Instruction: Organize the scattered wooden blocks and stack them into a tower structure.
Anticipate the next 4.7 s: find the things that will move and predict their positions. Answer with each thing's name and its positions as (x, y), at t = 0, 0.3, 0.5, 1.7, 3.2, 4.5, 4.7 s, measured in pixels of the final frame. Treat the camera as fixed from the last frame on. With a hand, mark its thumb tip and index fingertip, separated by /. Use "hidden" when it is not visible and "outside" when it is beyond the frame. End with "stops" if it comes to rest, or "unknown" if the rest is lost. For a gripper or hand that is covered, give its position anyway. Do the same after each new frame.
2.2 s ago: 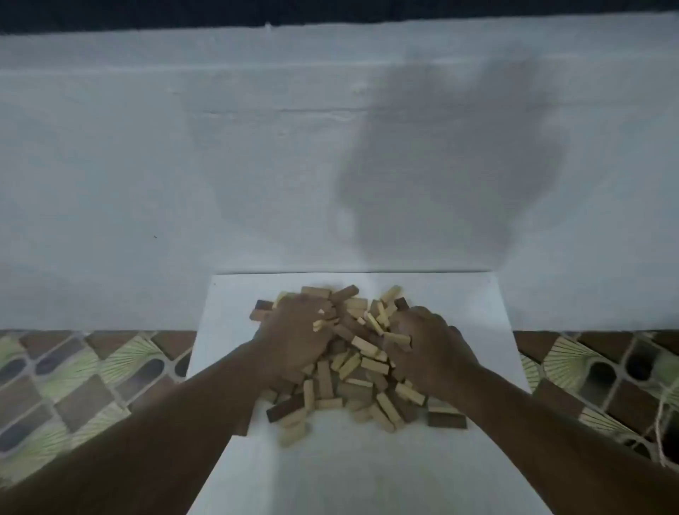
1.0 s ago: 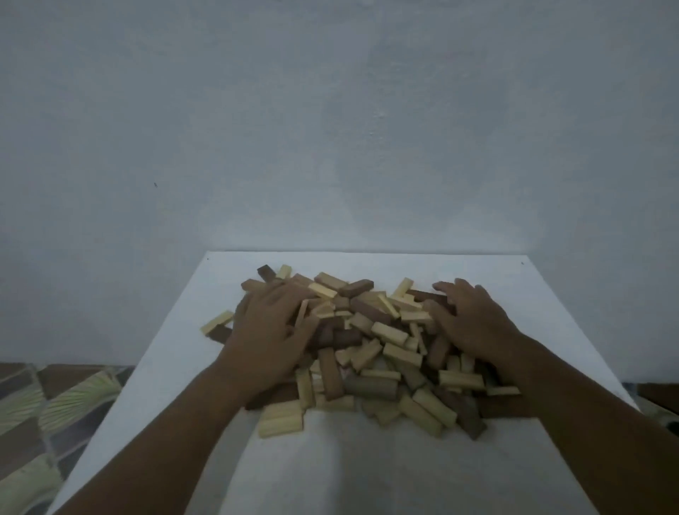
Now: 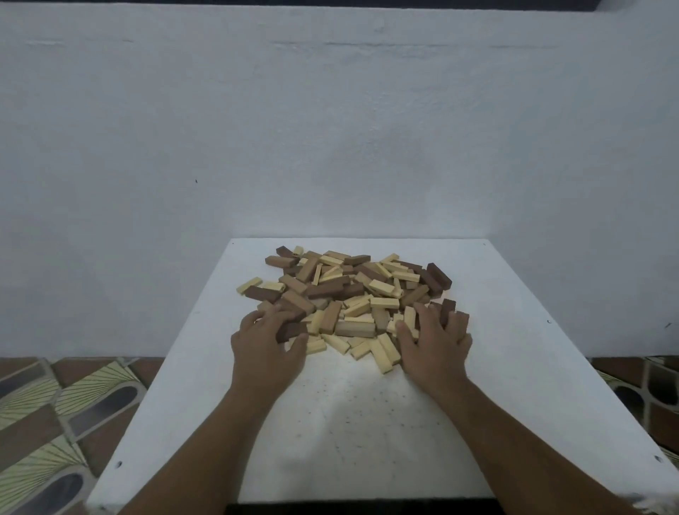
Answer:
pile of wooden blocks: (350, 303) (344, 305) (339, 306) (328, 300) stops
dark brown wooden block: (439, 276) (439, 276) (439, 276) (439, 276) (478, 305) (493, 306) (494, 306)
dark brown wooden block: (430, 281) (430, 281) (430, 281) (430, 281) (471, 304) (484, 304) (484, 303)
dark brown wooden block: (447, 311) (436, 315) (436, 315) (436, 315) (443, 312) (474, 301) (475, 300)
brown wooden block: (459, 325) (445, 341) (434, 349) stops
left hand: (302, 337)/(299, 317) (299, 335)/(294, 321) (287, 333)/(286, 325) (393, 308)/(397, 304) (426, 305)/(443, 308) (467, 308)/(472, 306) (470, 306)/(472, 307)
right hand: (400, 320)/(413, 305) (368, 337)/(399, 311) (357, 357)/(385, 317) (468, 326)/(455, 312) (484, 316)/(481, 310) (494, 318)/(489, 315) (494, 318)/(489, 315)

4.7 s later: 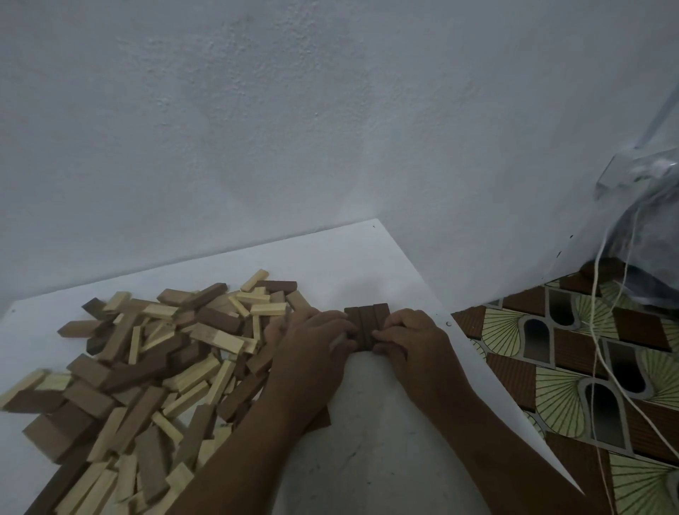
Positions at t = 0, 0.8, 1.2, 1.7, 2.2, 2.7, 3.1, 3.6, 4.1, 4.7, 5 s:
brown wooden block: (319, 419) (319, 419) (296, 414) (306, 427) (357, 437) (348, 421) (334, 404) (330, 408) (331, 399) (341, 399) (360, 335)
brown wooden block: (271, 392) (271, 392) (271, 392) (290, 393) (318, 412) (320, 414) (320, 421) (321, 422) (327, 418) (339, 417) (359, 350)
dark brown wooden block: (240, 446) (240, 446) (240, 446) (244, 433) (285, 407) (305, 432) (303, 438) (307, 433) (318, 437) (337, 438) (358, 367)
left hand: (350, 337)/(354, 337) (288, 305)/(300, 303) (220, 452)/(228, 423) (261, 461)/(259, 397) (286, 413)/(295, 381) (303, 406)/(292, 396) (299, 400)/(318, 380) (301, 402)/(315, 387) (295, 425)/(323, 408) (320, 459)/(316, 424) (349, 383)/(347, 340)
right hand: (384, 340)/(378, 337) (367, 345)/(371, 341) (303, 428)/(287, 416) (291, 434)/(288, 411) (331, 451)/(328, 425) (335, 450)/(329, 420) (335, 445)/(331, 431) (307, 480)/(336, 445) (319, 471)/(346, 449) (357, 458)/(360, 415) (383, 385)/(390, 344)

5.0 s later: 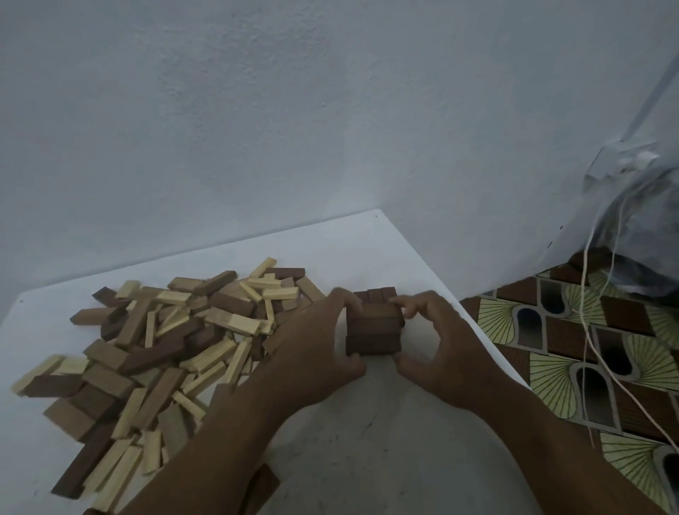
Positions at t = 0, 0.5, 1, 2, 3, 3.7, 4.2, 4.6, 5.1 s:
brown wooden block: (373, 312) (378, 288) stops
brown wooden block: (373, 326) (381, 300) stops
dark brown wooden block: (373, 342) (382, 313) (382, 313) (380, 320) stops
brown wooden block: hidden hidden hidden hidden (230, 335) (310, 403) (316, 413) (313, 406) (331, 372)
reddish brown wooden block: hidden hidden hidden hidden (271, 360) (315, 373) (328, 393) (335, 397) (351, 370)
tan wooden block: hidden hidden hidden hidden hidden (337, 359) (344, 376) (354, 400) (370, 368)
left hand: (365, 358)/(363, 317) (369, 326)/(368, 277) (370, 327)/(357, 270) (298, 333)/(279, 319) (227, 346)/(219, 351) (291, 380)/(309, 386) (301, 376)/(323, 377) (324, 444)/(336, 362) (346, 395)/(347, 330)
right hand: (397, 359)/(403, 319) (402, 323)/(399, 292) (391, 321)/(394, 275) (314, 335)/(308, 304) (245, 377)/(277, 341) (334, 395)/(328, 352) (339, 414)/(330, 400) (337, 448)/(333, 377) (360, 398)/(355, 351)

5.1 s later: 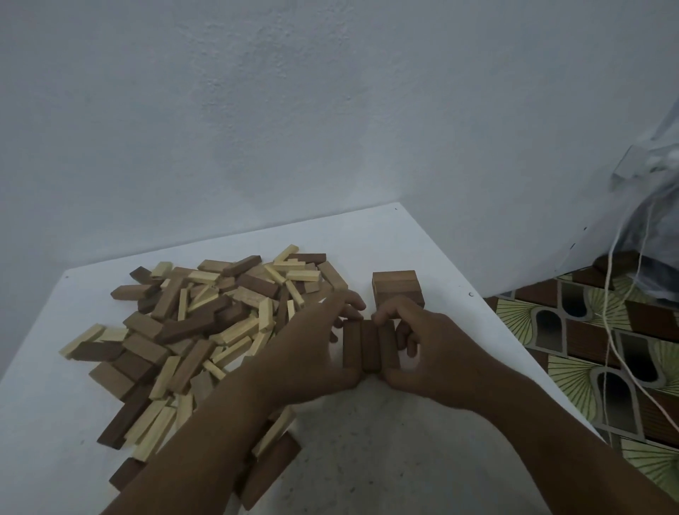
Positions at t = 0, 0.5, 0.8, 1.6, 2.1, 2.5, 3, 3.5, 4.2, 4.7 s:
brown wooden block: (352, 346) (383, 279) stops
reddish brown wooden block: (370, 346) (399, 278) stops
tan wooden block: (388, 346) (415, 277) stops
left hand: (366, 370)/(367, 309) (397, 301)/(393, 249) (403, 302)/(396, 246) (388, 313)/(361, 274) (387, 306)/(366, 275) (387, 300)/(367, 273) (387, 306)/(367, 275) (386, 304)/(368, 277) (322, 285)/(337, 278) (301, 295)/(302, 283)
right hand: (378, 373)/(375, 327) (410, 301)/(405, 257) (411, 304)/(404, 260) (410, 306)/(423, 269) (418, 299)/(422, 268) (422, 299)/(421, 269) (418, 300)/(419, 271) (415, 298)/(419, 270) (375, 298)/(366, 284) (324, 311)/(317, 272)

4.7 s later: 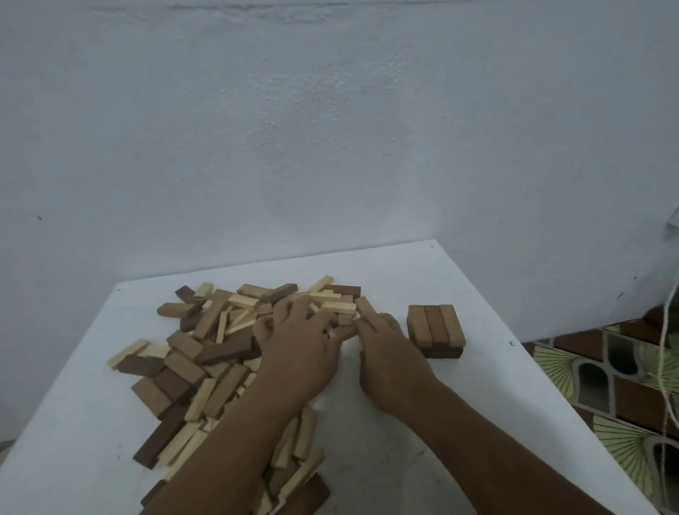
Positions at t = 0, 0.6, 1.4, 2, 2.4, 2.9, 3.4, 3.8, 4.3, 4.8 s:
tan wooden block: (366, 310) (384, 373) (442, 392) (443, 391) (443, 391) (438, 396) (436, 395) (420, 392) (420, 395) (438, 314)
brown wooden block: (345, 332) (373, 387) (432, 411) (431, 408) (430, 409) (426, 407) (426, 408) (419, 412) (421, 413) (440, 331)
brown wooden block: hidden (342, 319) (403, 412) (411, 403) (411, 403) (418, 420) (419, 421) (418, 430) (425, 435) (446, 348)
pale yellow wooden block: (338, 307) (352, 315) (409, 387) (412, 371) (367, 358) (352, 351) stops
left hand: (337, 329)/(338, 317) (354, 328)/(349, 325) (410, 424)/(403, 399) (406, 379)/(415, 367) (379, 375)/(387, 355) (394, 398)/(414, 371) (392, 405)/(414, 375) (399, 431)/(406, 400) (405, 445)/(405, 388) (421, 357)/(406, 310)
right hand: (358, 347)/(353, 306) (377, 400)/(384, 396) (428, 435)/(425, 406) (426, 432)/(426, 405) (424, 451)/(425, 393) (451, 409)/(428, 418) (416, 461)/(432, 428) (421, 451)/(445, 427) (446, 451)/(453, 405) (466, 359)/(480, 319)

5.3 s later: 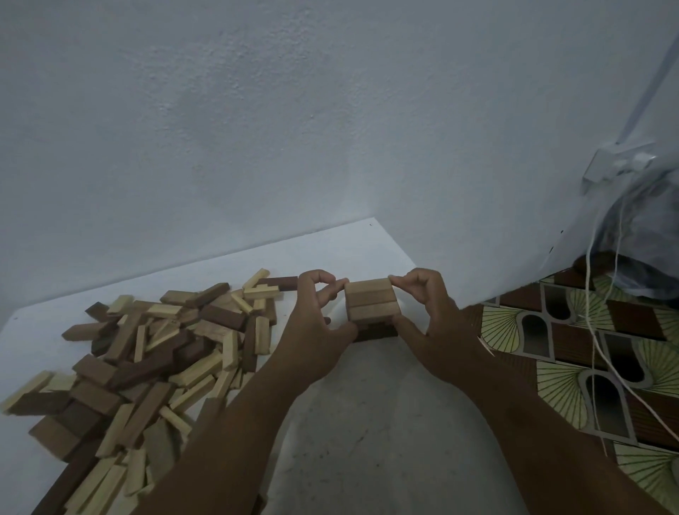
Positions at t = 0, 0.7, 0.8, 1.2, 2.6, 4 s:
grey-brown wooden block: hidden hidden hidden hidden (196, 429) (289, 385)
dark brown wooden block: hidden hidden hidden outside (207, 490) (282, 443)
left hand: (355, 324)/(337, 283) (357, 330)/(335, 269) (345, 329)/(328, 269) (234, 372)/(257, 346) (136, 469)/(154, 452) (230, 441)/(226, 437)
right hand: (393, 315)/(401, 279) (395, 318)/(403, 274) (392, 317)/(397, 275) (288, 412)/(274, 388) (218, 499)/(204, 471) (288, 405)/(302, 386)

